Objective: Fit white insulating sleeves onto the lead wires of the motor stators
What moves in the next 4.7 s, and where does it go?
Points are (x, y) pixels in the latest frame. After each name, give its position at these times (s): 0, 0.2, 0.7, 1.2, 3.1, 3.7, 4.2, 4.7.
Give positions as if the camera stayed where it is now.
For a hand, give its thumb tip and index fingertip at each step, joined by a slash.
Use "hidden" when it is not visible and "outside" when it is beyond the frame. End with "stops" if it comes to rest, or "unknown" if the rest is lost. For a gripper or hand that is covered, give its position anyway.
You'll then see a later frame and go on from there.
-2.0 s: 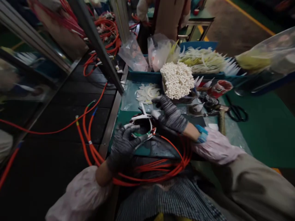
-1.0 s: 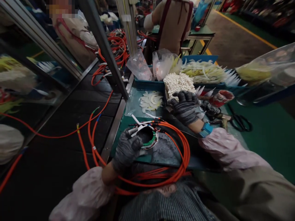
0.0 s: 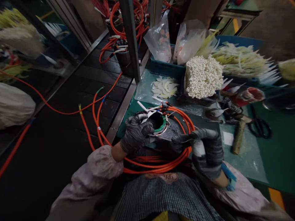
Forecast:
motor stator with orange cables and white sleeves: (156, 123) (156, 122) (155, 121) (155, 121) (154, 121) (169, 141) (175, 137) (182, 134)
thin white cable tie: (175, 129) (163, 140) (156, 130) (157, 134) (153, 133) (169, 166) (174, 163) (181, 158)
left hand: (156, 137)/(152, 131) (157, 136)/(151, 131) (153, 135)/(154, 130) (154, 135)/(154, 131) (152, 117)/(154, 110) (165, 148)/(169, 131) (176, 142)/(174, 127) (186, 124)/(181, 118)

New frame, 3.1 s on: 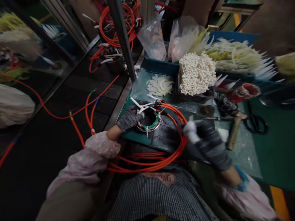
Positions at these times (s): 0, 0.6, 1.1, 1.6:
motor stator with orange cables and white sleeves: (148, 119) (161, 138) (167, 134) (174, 130)
thin white cable tie: (147, 131) (160, 162) (165, 159) (173, 155)
left hand: (146, 115)/(148, 108) (155, 144)/(161, 128) (166, 138)/(167, 124) (178, 121)/(174, 116)
right hand: (188, 129)/(188, 126) (164, 154)/(158, 147) (173, 149)/(169, 143) (180, 142)/(177, 135)

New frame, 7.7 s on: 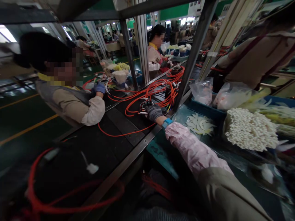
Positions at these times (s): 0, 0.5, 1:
motor stator with orange cables and white sleeves: (147, 107) (148, 112) (150, 117)

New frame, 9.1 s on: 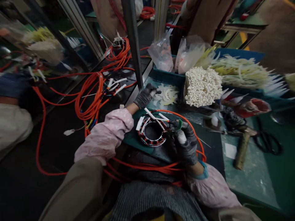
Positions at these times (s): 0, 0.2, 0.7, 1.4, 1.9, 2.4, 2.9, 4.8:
motor stator with orange cables and white sleeves: (153, 131) (153, 131) (154, 131) (154, 137) (162, 150) (165, 147) (163, 147) (170, 142)
green curved circuit board with thin wires: (178, 125) (179, 125) (181, 127) hidden hidden hidden (158, 161) hidden
white crescent insulating piece: (158, 92) (156, 103) (149, 131) hidden hidden hidden hidden hidden
left hand: (154, 88)/(156, 90) (148, 106)/(153, 101) (155, 144)/(160, 139) (154, 146)/(155, 121) (152, 158)/(153, 133) (161, 163)/(168, 142) (167, 164)/(155, 141) (170, 157)/(170, 135)

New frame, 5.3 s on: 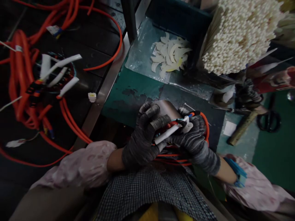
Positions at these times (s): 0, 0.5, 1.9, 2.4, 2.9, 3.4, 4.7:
motor stator with orange cables and white sleeves: (169, 124) (166, 121) (156, 103) stops
green curved circuit board with thin wires: hidden (153, 131) (162, 114) (162, 113) (163, 114) (164, 113) hidden
thin white cable tie: hidden hidden hidden hidden (186, 132) (168, 128) hidden
left hand: (169, 138)/(169, 119) (166, 133)/(166, 103) (153, 119)/(160, 123) (161, 117)/(159, 118) (162, 118)/(159, 118) (161, 120)/(160, 117) (164, 120)/(162, 119)

